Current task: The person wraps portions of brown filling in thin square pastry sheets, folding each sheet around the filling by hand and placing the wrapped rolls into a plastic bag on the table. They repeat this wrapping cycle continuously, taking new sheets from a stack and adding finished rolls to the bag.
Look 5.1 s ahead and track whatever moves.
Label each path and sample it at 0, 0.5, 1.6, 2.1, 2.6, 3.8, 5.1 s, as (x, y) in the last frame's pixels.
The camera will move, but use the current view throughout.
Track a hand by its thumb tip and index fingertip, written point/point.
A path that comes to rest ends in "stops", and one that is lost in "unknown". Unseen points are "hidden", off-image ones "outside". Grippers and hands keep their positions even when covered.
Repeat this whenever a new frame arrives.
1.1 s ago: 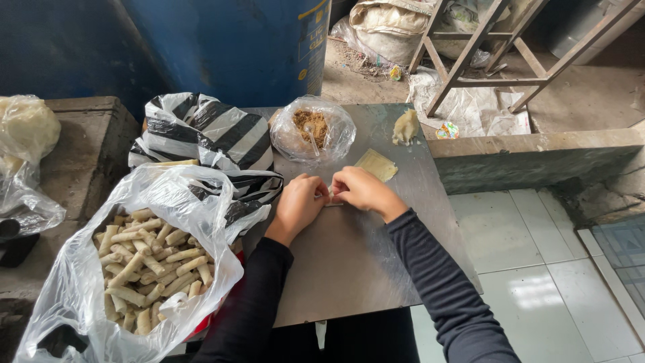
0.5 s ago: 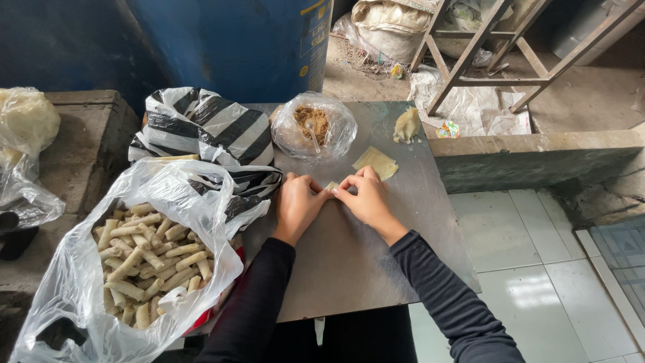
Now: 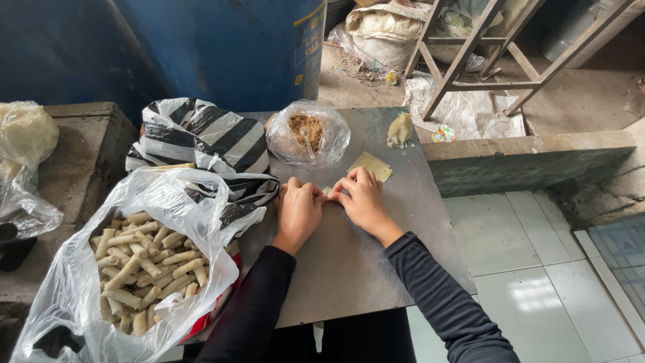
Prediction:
rolled pastry sheet with filling: (326, 192) (327, 183) (71, 257) hidden hidden hidden hidden
thin square pastry sheet: (371, 165) (371, 165) (362, 168) (373, 170) (374, 170) (332, 205) (328, 206)
small clear plastic spoon: (308, 146) (308, 146) (308, 146) (308, 146) (308, 146) (313, 149) (334, 132)
left hand: (326, 198)/(319, 197) (321, 168)/(309, 162) (83, 261)/(77, 263) (355, 172)/(350, 170) (358, 161)/(354, 161) (316, 205)/(314, 197) (312, 204)/(311, 197)
right hand: (331, 197)/(336, 193) (326, 168)/(333, 162) (366, 176)/(367, 175) (390, 171)/(397, 168) (383, 165)/(390, 165) (317, 168)/(312, 145) (357, 117)/(348, 122)

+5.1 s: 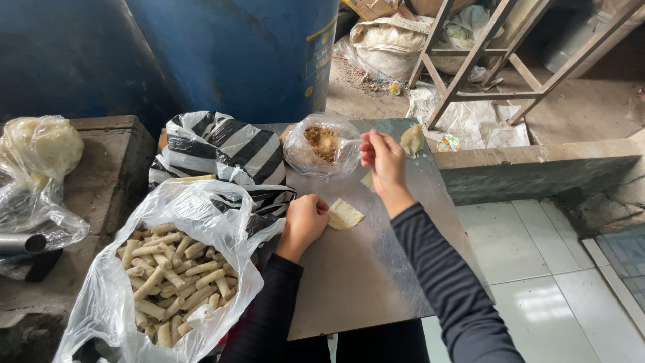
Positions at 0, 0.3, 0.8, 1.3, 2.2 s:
small clear plastic spoon: (348, 142) (360, 199) (349, 224) (363, 220) (327, 157)
right hand: (372, 127)/(363, 132) (386, 189)/(376, 193) (370, 234)/(359, 228) (385, 234)/(374, 228) (357, 199)/(363, 190)

